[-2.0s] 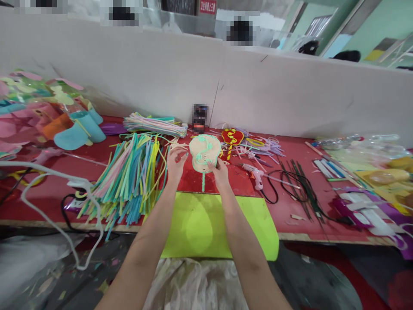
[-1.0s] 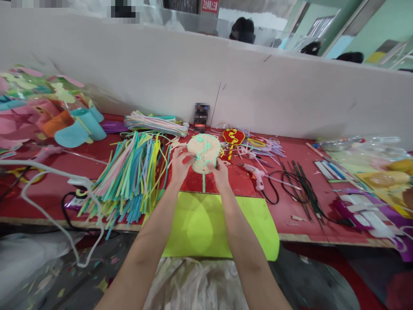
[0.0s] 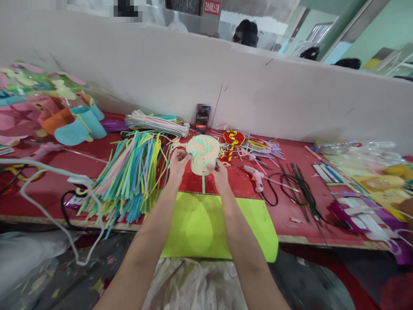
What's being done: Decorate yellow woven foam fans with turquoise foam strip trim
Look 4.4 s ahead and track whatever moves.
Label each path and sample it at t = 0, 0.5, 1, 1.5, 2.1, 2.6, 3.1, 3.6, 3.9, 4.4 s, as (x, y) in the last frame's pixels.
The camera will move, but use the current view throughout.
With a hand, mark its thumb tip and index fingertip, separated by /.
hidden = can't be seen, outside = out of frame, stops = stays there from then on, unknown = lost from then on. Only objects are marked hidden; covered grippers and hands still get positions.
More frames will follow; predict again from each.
left hand: (191, 155)/(185, 154) (192, 157)/(194, 151) (193, 158)/(193, 151) (192, 156)/(183, 144) (191, 156)/(183, 146) (192, 156)/(186, 145) (190, 156)/(188, 152) (196, 159)/(195, 156) (196, 160)/(195, 157) (198, 159)/(188, 146)

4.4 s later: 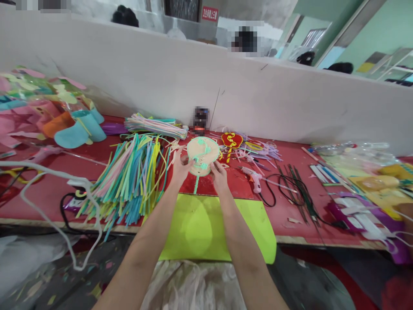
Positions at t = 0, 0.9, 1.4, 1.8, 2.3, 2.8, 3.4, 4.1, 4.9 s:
woven foam fan with turquoise handle: (202, 157) (198, 150) (202, 148) stops
small turquoise foam flower: (196, 160) (192, 154) (196, 152) (196, 151) (198, 150) hidden hidden (199, 150) (194, 144)
left hand: (196, 161)/(186, 148) (192, 155)/(182, 145) (196, 153)/(190, 146) (197, 151)/(187, 139) (196, 150)/(196, 148) (189, 149)/(191, 147) (182, 148)/(182, 147) (195, 151)/(195, 148) (192, 145)/(191, 145)
right hand: (212, 164)/(210, 160) (204, 169)/(200, 167) stops

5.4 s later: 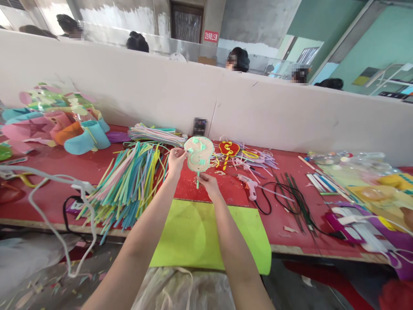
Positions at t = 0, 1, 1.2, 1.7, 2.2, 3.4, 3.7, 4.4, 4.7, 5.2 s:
woven foam fan with turquoise handle: (199, 155) (199, 155) (198, 155) (197, 155) (199, 155) (204, 153) (208, 153) (199, 153) stops
small turquoise foam flower: (190, 151) (190, 152) (190, 152) (189, 153) (191, 156) (195, 168) stops
left hand: (188, 153)/(183, 151) (189, 153)/(188, 150) (190, 154)/(188, 152) (189, 154)/(183, 145) (191, 157)/(189, 157) (195, 169)/(194, 169) (194, 168)/(193, 168) (192, 168)/(189, 167) (192, 167)/(187, 162) (193, 167)/(189, 162)
right hand: (198, 177)/(197, 175) (198, 178)/(196, 175) (198, 178)/(196, 175) (197, 178)/(195, 175) (198, 177)/(197, 174) (205, 172)/(203, 171) (207, 171)/(202, 172) (200, 174)/(196, 176) stops

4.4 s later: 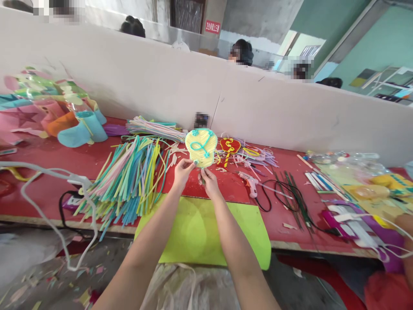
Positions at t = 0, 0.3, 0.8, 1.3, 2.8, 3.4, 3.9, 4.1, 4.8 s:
woven foam fan with turquoise handle: (201, 149) (200, 149) (200, 150) (208, 149) (205, 151) (202, 175) (199, 179) stops
small turquoise foam flower: (196, 163) (196, 162) (197, 162) (203, 159) (189, 159) (192, 170) stops
left hand: (195, 164)/(192, 163) (195, 164)/(189, 158) (196, 164)/(191, 158) (180, 160)/(182, 159) (188, 161)/(186, 161) (193, 170)/(189, 169) (188, 171)/(188, 172) stops
right hand: (203, 170)/(199, 173) (202, 170)/(198, 171) (203, 170)/(198, 171) (206, 169)/(202, 169) (207, 172)/(204, 172) (204, 192)/(204, 195) (213, 184)/(211, 185) (214, 181)/(212, 184) (213, 178)/(211, 180)

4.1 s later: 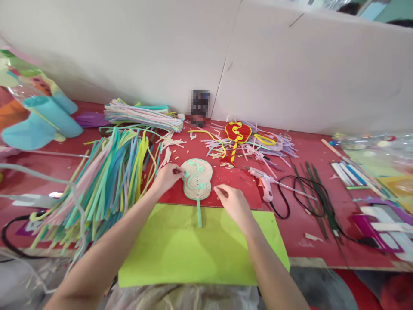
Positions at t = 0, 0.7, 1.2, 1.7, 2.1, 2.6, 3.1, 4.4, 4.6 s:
pink hot glue gun: (265, 181) (265, 181) (265, 181) (265, 181) (265, 181) (265, 181) (267, 180) (225, 167) (223, 168)
left hand: (183, 172)/(182, 173) (184, 172)/(183, 173) (183, 169)/(185, 168) (187, 175)/(190, 172) (181, 169)/(185, 165) (183, 171)/(184, 164) (183, 172)/(184, 171) (188, 175)/(186, 172) (188, 174)/(187, 173)
right hand: (217, 189)/(215, 190) (216, 182)/(213, 183) (216, 182)/(213, 183) (216, 183)/(213, 184) (220, 181)/(217, 182) (272, 183)/(275, 186) (270, 183)/(271, 185) (217, 176)/(226, 174) (215, 178)/(224, 176)

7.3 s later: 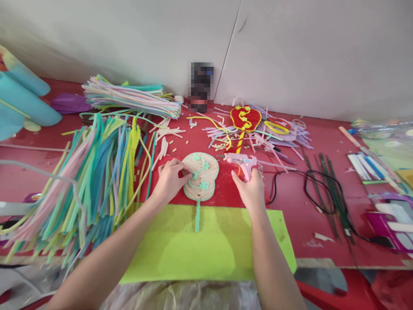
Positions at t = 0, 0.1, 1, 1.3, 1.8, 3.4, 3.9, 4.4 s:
left hand: (192, 174)/(191, 173) (192, 174)/(191, 173) (191, 175)/(187, 157) (191, 175)/(188, 159) (191, 174)/(189, 159) (204, 204)/(202, 179) (202, 200)/(203, 178) (180, 168)/(185, 162)

